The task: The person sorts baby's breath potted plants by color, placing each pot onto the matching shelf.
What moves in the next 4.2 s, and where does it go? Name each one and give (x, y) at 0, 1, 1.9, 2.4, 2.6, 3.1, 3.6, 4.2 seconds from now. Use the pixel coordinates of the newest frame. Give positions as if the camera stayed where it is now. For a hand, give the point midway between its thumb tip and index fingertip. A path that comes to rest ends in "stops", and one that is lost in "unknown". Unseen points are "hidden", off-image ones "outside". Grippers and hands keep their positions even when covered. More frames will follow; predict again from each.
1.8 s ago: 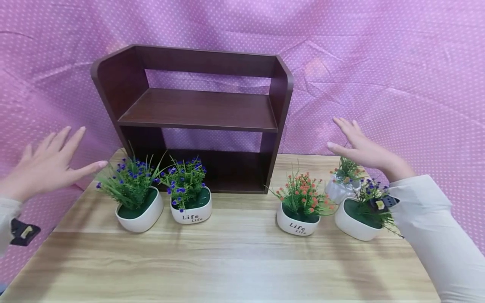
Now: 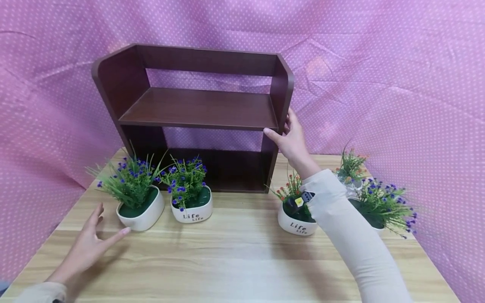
purple flowers with long grass in plain white pot: (138, 201) (138, 199) (126, 201) (113, 192) (110, 187) (109, 167) (106, 150) (103, 114)
left hand: (109, 215) (129, 209) (118, 213) (107, 206) (105, 201) (106, 185) (104, 170) (102, 133)

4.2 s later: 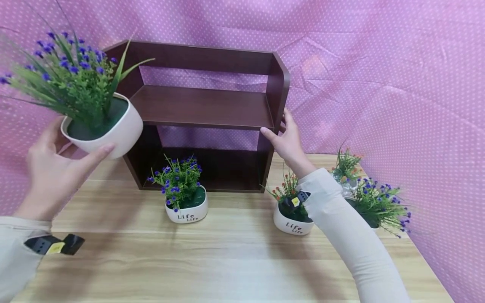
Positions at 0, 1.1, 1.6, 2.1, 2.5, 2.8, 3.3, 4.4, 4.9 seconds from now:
purple flowers with long grass in plain white pot: (94, 112) (125, 59) (135, 65) (142, 72) (145, 73) (143, 73) (143, 73) (147, 68) (147, 68)
left hand: (93, 132) (122, 73) (132, 76) (138, 82) (139, 84) (138, 85) (139, 85) (130, 81) (128, 105)

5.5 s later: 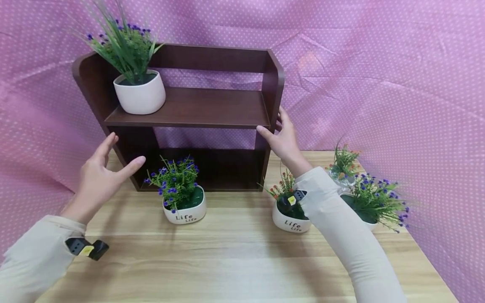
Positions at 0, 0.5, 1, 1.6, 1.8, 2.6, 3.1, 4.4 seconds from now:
purple flowers in white "Life" pot: (182, 194) (182, 194) (182, 194) (182, 194) (182, 194) (182, 195) (182, 195) (155, 174)
left hand: (124, 145) (129, 174) (142, 198) (160, 205) (162, 205) (169, 202) (170, 203) (144, 188)

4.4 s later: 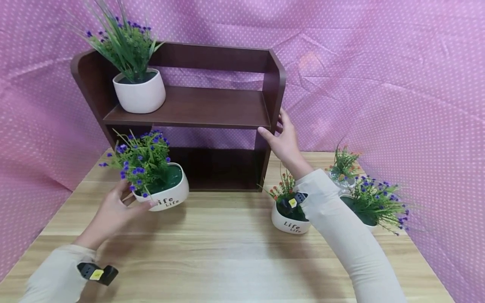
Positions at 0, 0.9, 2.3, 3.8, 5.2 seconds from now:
purple flowers in white "Life" pot: (154, 173) (137, 142) (156, 55) (193, 74) (189, 74)
left hand: (143, 187) (129, 159) (154, 77) (186, 86) (180, 90)

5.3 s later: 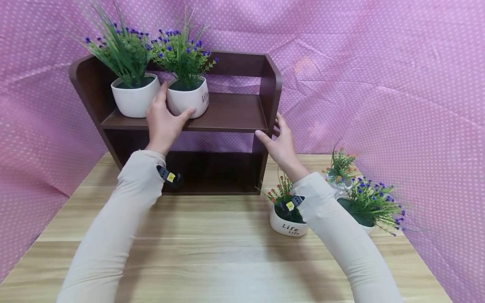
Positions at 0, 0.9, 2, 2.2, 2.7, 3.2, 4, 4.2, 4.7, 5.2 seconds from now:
left hand: (178, 94) (187, 95) (182, 95) (178, 98) (157, 107) (102, 104) (106, 117) stops

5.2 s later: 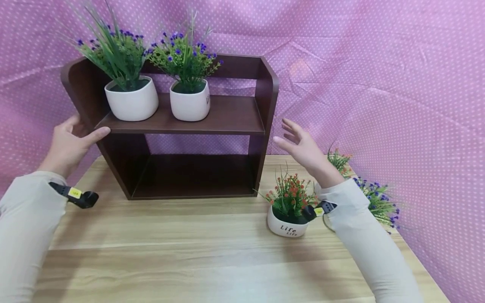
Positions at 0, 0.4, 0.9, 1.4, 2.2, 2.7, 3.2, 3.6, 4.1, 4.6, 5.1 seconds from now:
orange flowers in white "Life" pot: (289, 210) (289, 210) (289, 210) (289, 210) (289, 210) (289, 209) (288, 211) (283, 211) (257, 209) (236, 195) (222, 181)
right hand: (275, 129) (298, 140) (316, 171) (318, 199) (300, 215) (297, 216) (297, 217) (298, 217) (268, 216) (247, 202) (231, 188)

